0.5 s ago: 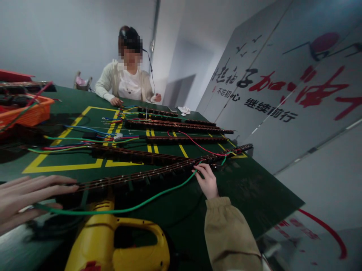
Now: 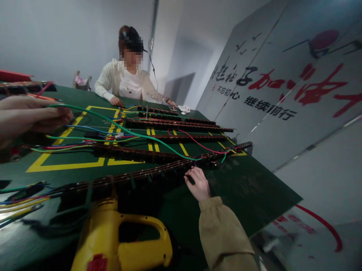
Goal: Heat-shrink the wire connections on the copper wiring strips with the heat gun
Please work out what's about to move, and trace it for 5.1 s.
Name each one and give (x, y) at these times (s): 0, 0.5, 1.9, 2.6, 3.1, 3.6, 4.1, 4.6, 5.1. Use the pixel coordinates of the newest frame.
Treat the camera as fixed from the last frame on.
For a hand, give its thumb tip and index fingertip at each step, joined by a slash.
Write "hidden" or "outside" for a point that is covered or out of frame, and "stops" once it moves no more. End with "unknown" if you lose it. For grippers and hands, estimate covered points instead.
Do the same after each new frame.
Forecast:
copper strip with long green wire: (165, 169) (168, 169) (178, 152) (174, 147) (180, 135) (178, 151) (187, 168) (186, 167) (179, 168)
copper strip with short green wire: (154, 157) (154, 157) (171, 162) (161, 174) (153, 164) (144, 157) stops
right hand: (188, 175)/(187, 175) (185, 176)/(184, 165) (225, 159)/(222, 160) (219, 181)/(216, 182) (212, 160)/(209, 162) (235, 150)/(224, 148) (236, 165)/(234, 160) (225, 167)/(216, 160) (226, 164)/(220, 164)

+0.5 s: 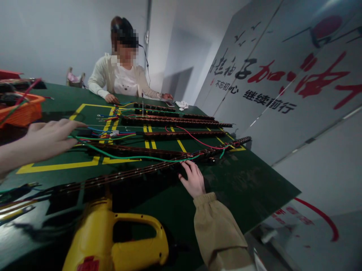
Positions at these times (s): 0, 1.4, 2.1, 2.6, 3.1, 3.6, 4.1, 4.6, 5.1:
copper strip with long green wire: (164, 166) (174, 148) (170, 143) (175, 131) (174, 147) (183, 164) (183, 164) (176, 164) (172, 158)
copper strip with short green wire: (154, 153) (167, 159) (157, 172) (149, 161) (139, 154) stops
right hand: (182, 173)/(180, 162) (223, 154)/(220, 155) (217, 176)/(214, 178) (210, 156)/(207, 157) (233, 144)/(221, 143) (234, 160)/(232, 155) (223, 162)/(213, 156) (224, 159)/(218, 159) unknown

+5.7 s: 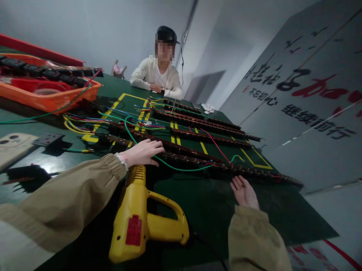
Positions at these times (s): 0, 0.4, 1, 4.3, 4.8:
yellow heat gun: (135, 215) (135, 215) (129, 245) hidden (124, 242)
copper strip with long green wire: (192, 163) (195, 165) (193, 169) (190, 172) (190, 172)
left hand: (158, 163)/(164, 151) (127, 151)/(131, 146) (110, 155)/(111, 146) (95, 143)/(103, 140) (61, 169)/(65, 172)
right hand: (238, 175)/(237, 174) (143, 258)/(155, 211) outside/(151, 237) unknown

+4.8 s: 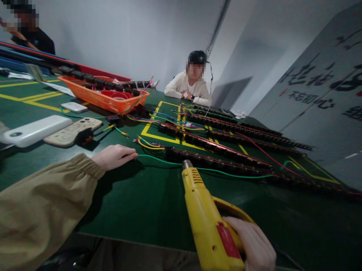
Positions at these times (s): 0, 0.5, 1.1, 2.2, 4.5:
yellow heat gun: (206, 218) (197, 224) (161, 228) (123, 207) (154, 210)
left hand: (138, 155)/(135, 159) (135, 154)/(126, 159) (136, 152)/(125, 158) (132, 146)/(128, 155) (132, 146)/(125, 156)
right hand: outside/(227, 223) outside/(217, 228) outside/(184, 228) (132, 256)/(159, 210) (185, 220)/(182, 217)

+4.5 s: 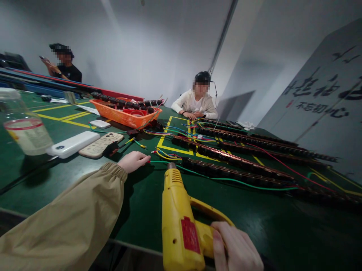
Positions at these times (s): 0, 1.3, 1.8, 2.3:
yellow heat gun: (180, 220) (186, 222) (195, 222) (204, 223)
right hand: (214, 231)/(209, 229) (224, 235)/(218, 229) unknown

